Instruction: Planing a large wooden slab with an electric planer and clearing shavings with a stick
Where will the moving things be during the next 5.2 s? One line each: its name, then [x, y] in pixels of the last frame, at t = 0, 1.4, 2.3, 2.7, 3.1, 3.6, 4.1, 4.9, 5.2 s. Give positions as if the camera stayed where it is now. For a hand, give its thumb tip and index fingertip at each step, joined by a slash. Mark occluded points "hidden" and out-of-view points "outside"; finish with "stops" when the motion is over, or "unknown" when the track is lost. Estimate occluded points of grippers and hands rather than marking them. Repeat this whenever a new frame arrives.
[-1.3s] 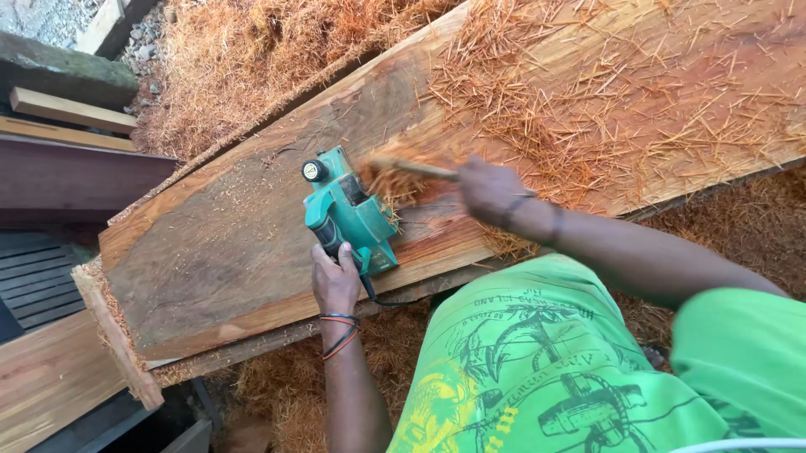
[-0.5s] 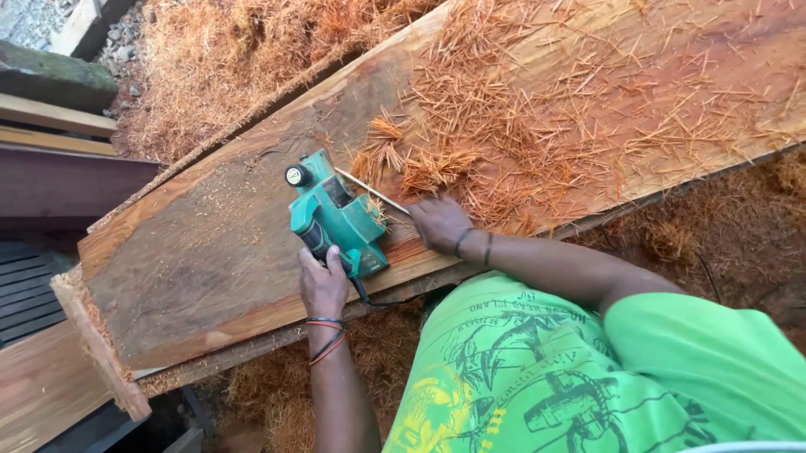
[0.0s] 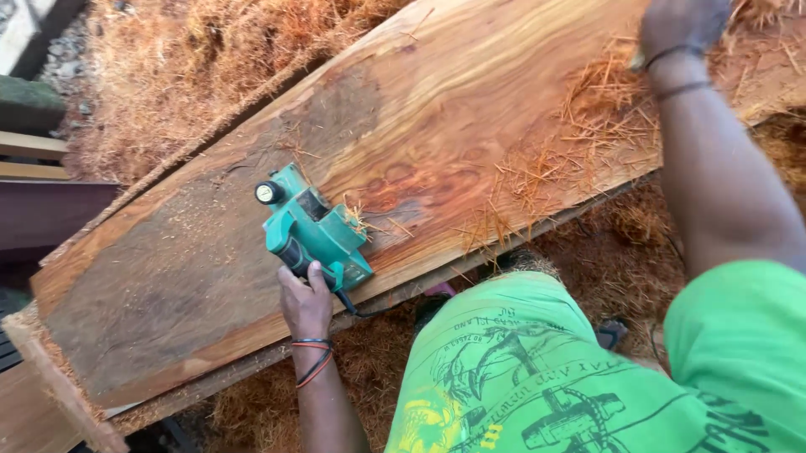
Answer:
teal electric planer: [312, 235] [299, 251] [382, 276] [308, 144] [333, 218] [343, 180] [392, 273] [338, 200] [408, 294]
pointed wooden stick: [641, 59] [282, 351] [239, 273] [232, 279] [234, 276] stops
left hand: [313, 265]/[298, 272] [296, 347]/[316, 334] [251, 265]/[232, 274] [238, 272]/[222, 276] [245, 266]/[233, 275] [245, 265]/[232, 272] [239, 267]/[224, 272] [238, 268]/[222, 272] [244, 263]/[232, 271]
right hand: [672, 5]/[656, 23] [322, 334]/[319, 320] [390, 316]/[407, 290] [301, 140]/[321, 127] [346, 251]/[359, 224] [346, 202]/[364, 188] [406, 315]/[421, 291] [351, 219]/[360, 215] [424, 343]/[434, 333]

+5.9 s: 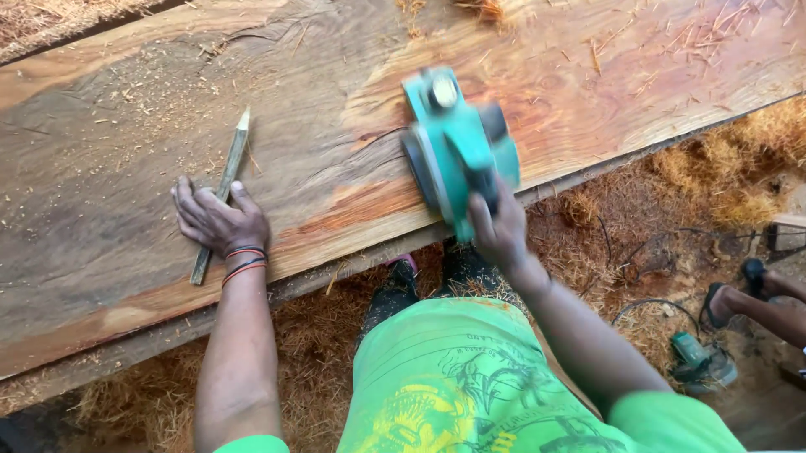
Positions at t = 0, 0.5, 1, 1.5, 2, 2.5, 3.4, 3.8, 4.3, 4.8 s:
teal electric planer: [458, 148] [462, 44] [494, 112] [518, 113] [499, 108] [484, 111] [477, 107] [475, 108] [466, 109] [465, 109]
pointed wooden stick: [223, 195] [241, 196] [241, 194] [377, 189] [657, 67] [530, 38] [610, 52] [584, 35] [522, 41] [559, 55]
left hand: [235, 182]/[217, 194] [251, 178]/[234, 192] [250, 178]/[232, 192] [398, 200]/[419, 197] [499, 145]/[454, 125] [490, 134]/[446, 124] [482, 138]/[437, 128] [486, 136]/[429, 126] [470, 141]/[429, 132] [471, 145]/[426, 134]
right hand: [469, 196]/[475, 180] [460, 77]/[474, 52] [497, 156]/[500, 129] [471, 195]/[476, 148] [683, 84]/[682, 77] [522, 49]/[512, 52] [613, 62]/[616, 60] [585, 37]/[563, 36] [499, 58]/[490, 65] [548, 59]/[547, 61]

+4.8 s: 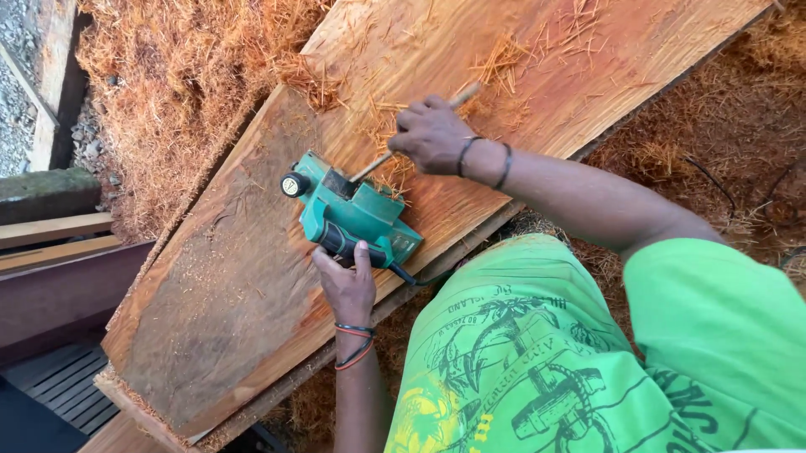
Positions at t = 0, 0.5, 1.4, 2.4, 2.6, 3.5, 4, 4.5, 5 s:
teal electric planer: [350, 216] [349, 216] [351, 217] [348, 215] [343, 220] [369, 231] [402, 251] [300, 136] [357, 213]
pointed wooden stick: [409, 136] [395, 149] [404, 165] outside outside [271, 289] [278, 286] [274, 295] [276, 289]
left hand: [359, 247]/[326, 250] [360, 247]/[329, 249] [364, 245]/[334, 247] [369, 243]/[334, 242] [369, 245]/[329, 243] [289, 314]/[291, 319] [283, 287]/[270, 289] [285, 290]/[254, 292] [288, 284]/[253, 290]
right hand: [399, 146]/[401, 146] [379, 162]/[379, 163] [425, 169]/[430, 169] outside outside [386, 260]/[389, 228] [422, 296]/[432, 268] [290, 131]/[305, 115] [377, 251]/[385, 223]

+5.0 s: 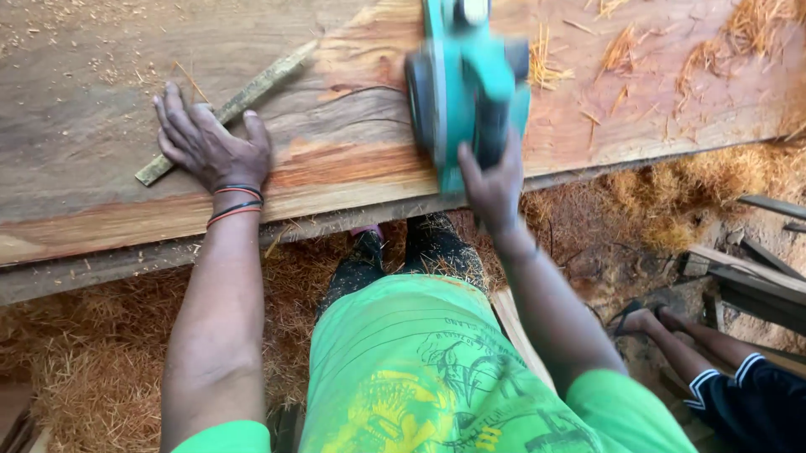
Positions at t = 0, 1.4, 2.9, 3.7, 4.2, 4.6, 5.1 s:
teal electric planer: [470, 88] [492, 187] outside [519, 186] outside outside [554, 169]
left hand: [250, 118]/[187, 88] [248, 110]/[203, 103] [249, 120]/[213, 117] [248, 105]/[207, 106] [246, 109]/[207, 108] [247, 115]/[208, 115] [248, 102]/[208, 102]
right hand: [462, 146]/[488, 122] [486, 241]/[507, 222] [482, 56]/[523, 24] [522, 248]/[512, 244] outside/[518, 8] outside [550, 232]/[544, 208]

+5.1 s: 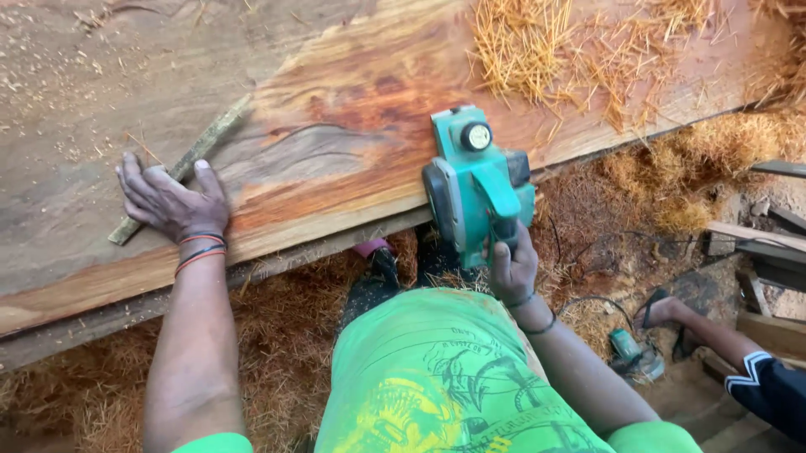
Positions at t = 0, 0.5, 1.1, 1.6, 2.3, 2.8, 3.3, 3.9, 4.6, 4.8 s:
teal electric planer: [479, 189] outside outside outside outside outside outside outside outside outside
pointed wooden stick: [183, 167] [177, 175] [470, 125] outside outside outside outside outside outside [541, 126]
left hand: [200, 164]/[162, 170] [193, 171]/[158, 177] [512, 137]/[530, 100] [451, 52]/outside [447, 51]/outside [449, 54]/outside [452, 54]/outside [451, 58]/outside [460, 55]/outside [456, 58]/[411, 2]
right hand: [500, 246]/[498, 221] outside [493, 186]/[475, 154] outside outside outside outside outside outside [555, 146]/[546, 145]

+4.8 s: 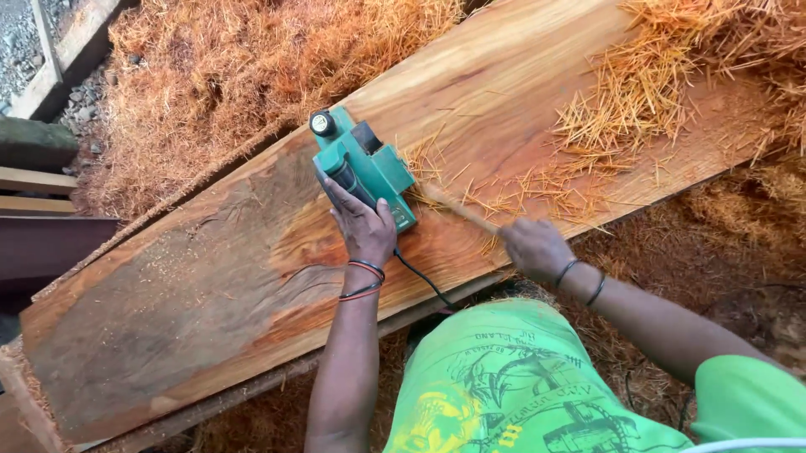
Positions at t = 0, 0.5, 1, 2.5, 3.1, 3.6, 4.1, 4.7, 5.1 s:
teal electric planer: [361, 171] [354, 180] [366, 202] [311, 261] [314, 287] [293, 241] [362, 330] [310, 219] [368, 337]
pointed wooden stick: [489, 225] [438, 142] [246, 319] [233, 347] stops
left hand: [381, 202]/[328, 185] [382, 222]/[325, 200] [266, 331]/[277, 332] [247, 332]/[232, 342] [244, 332]/[232, 342] [241, 334]/[214, 342] [243, 330]/[221, 336] [240, 333]/[228, 344] [238, 328]/[228, 339]
right hand: [503, 242]/[501, 239] [463, 169]/[456, 161] [366, 193]/[383, 199] [328, 267]/[332, 250] [340, 313]/[349, 285] [296, 237]/[305, 218] [385, 367]/[397, 350] [308, 205]/[322, 187] [394, 380]/[405, 358]

